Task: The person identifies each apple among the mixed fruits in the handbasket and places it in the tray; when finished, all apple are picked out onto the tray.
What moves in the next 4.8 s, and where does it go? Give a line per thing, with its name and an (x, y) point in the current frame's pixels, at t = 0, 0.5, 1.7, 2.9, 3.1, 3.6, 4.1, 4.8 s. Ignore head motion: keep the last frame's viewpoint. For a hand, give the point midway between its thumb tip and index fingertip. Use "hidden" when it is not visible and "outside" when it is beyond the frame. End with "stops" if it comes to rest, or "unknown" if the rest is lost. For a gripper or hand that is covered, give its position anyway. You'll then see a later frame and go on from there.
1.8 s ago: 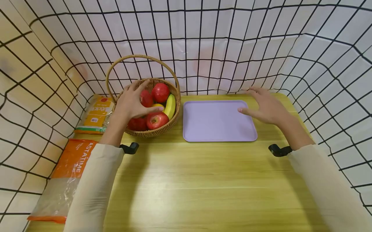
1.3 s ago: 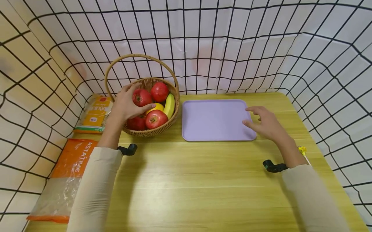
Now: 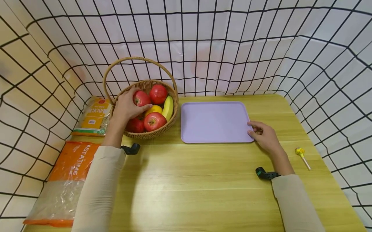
red apple: (141, 99) (140, 101) (147, 101) (200, 105) stops
left hand: (148, 97) (145, 101) (153, 99) (205, 104) stops

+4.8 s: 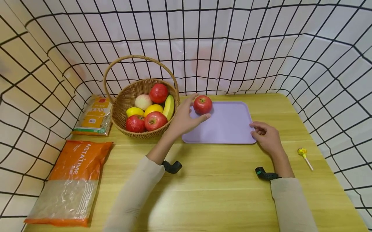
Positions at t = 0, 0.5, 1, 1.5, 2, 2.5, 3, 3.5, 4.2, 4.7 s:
left hand: (207, 104) (185, 98) (173, 93) (165, 89) (161, 90) (161, 90) (161, 90) (161, 91) (162, 91) (168, 95)

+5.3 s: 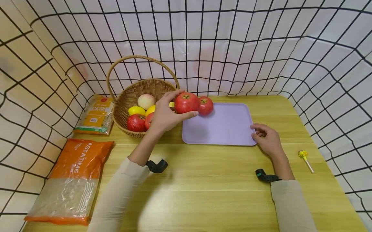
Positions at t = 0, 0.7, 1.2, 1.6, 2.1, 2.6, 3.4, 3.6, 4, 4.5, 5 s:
red apple: (187, 104) (218, 107) (226, 105) (226, 105) (227, 108) stops
left hand: (193, 101) (222, 105) (228, 102) (230, 102) (229, 107) (231, 109) (202, 111) (186, 111) (170, 113) (151, 113) (145, 116)

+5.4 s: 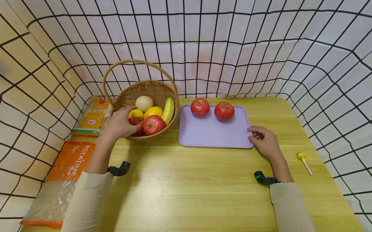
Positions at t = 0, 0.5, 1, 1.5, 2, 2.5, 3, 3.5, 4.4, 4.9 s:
red apple: (135, 123) (137, 122) (137, 122) (133, 114) (137, 107) (158, 107) (182, 113) (196, 119) (201, 124) (201, 127)
left hand: (142, 117) (143, 119) (144, 126) (139, 113) (142, 105) (162, 104) (185, 110) (200, 117) (205, 122) (205, 125)

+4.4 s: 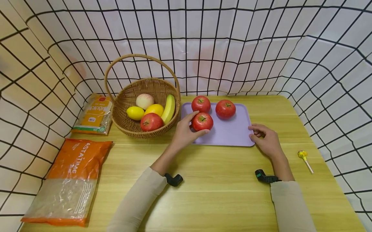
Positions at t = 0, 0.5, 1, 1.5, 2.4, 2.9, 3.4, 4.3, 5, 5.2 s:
red apple: (152, 123) (152, 123) (152, 123) (152, 123) (152, 123) (152, 123) (152, 122) (154, 121) (151, 117) (151, 115)
left hand: (206, 121) (206, 123) (204, 123) (198, 124) (161, 114) (162, 116) (162, 117) (161, 118) (159, 115) (158, 112)

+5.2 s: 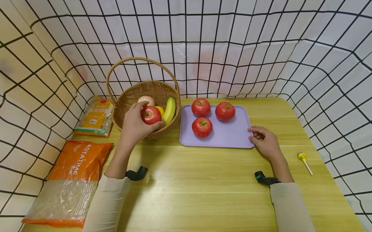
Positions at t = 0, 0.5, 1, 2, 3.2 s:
red apple: (151, 116) (155, 111) (170, 112) (210, 121) (231, 129)
left hand: (159, 113) (165, 108) (179, 109) (219, 119) (236, 125)

